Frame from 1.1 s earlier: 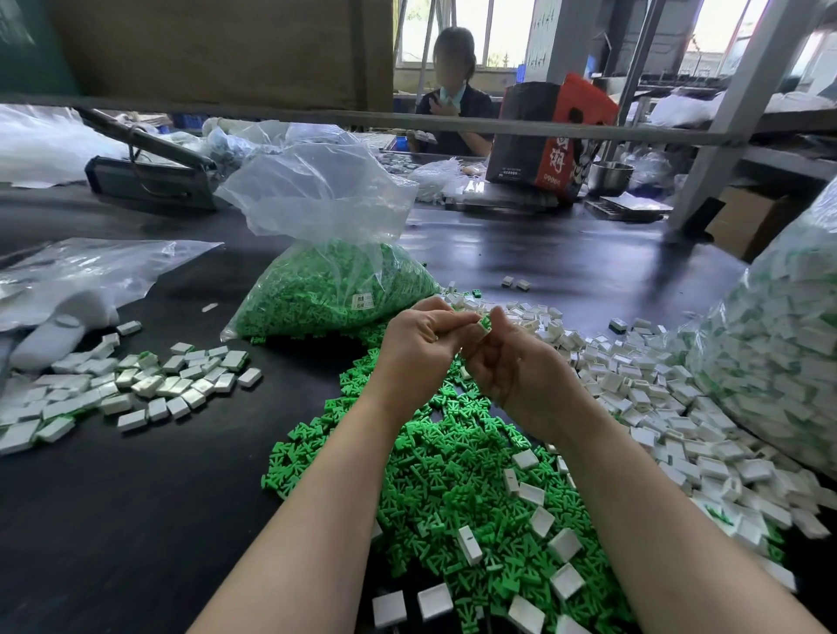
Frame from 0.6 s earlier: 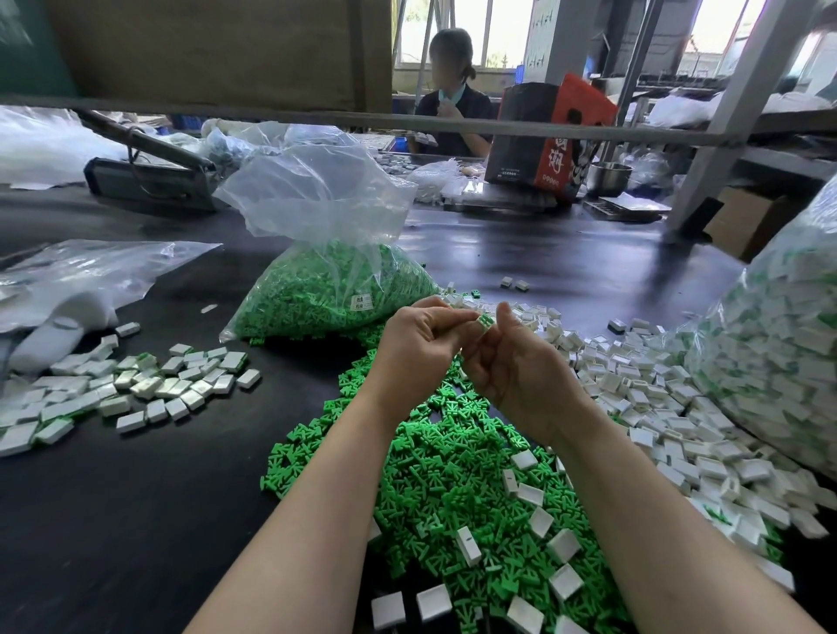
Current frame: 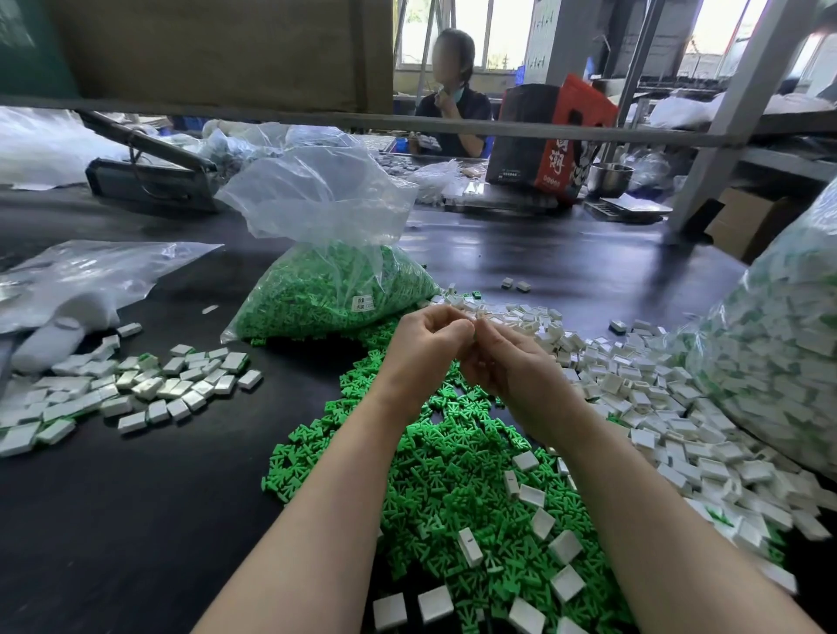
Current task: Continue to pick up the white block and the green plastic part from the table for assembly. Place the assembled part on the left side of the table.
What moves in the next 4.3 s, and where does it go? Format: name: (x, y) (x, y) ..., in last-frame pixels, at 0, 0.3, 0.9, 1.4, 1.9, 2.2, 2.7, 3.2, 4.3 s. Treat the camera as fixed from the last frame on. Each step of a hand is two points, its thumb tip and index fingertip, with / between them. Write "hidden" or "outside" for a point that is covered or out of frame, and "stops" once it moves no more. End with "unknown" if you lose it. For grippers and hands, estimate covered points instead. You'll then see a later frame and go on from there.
left hand: (465, 331)/(479, 337) (467, 333)/(476, 340) (481, 335)/(479, 345) (478, 342)/(478, 349) (467, 332)/(476, 328) (463, 326)/(473, 328) (289, 350)/(279, 352) (273, 364)/(250, 351) (468, 353)/(468, 359)
right hand: (473, 319)/(448, 339) (472, 320)/(447, 345) (469, 330)/(452, 348) (468, 335)/(452, 359) (486, 310)/(451, 349) (485, 312)/(462, 352) (507, 322)/(494, 347) (512, 351)/(506, 354) (460, 361)/(472, 338)

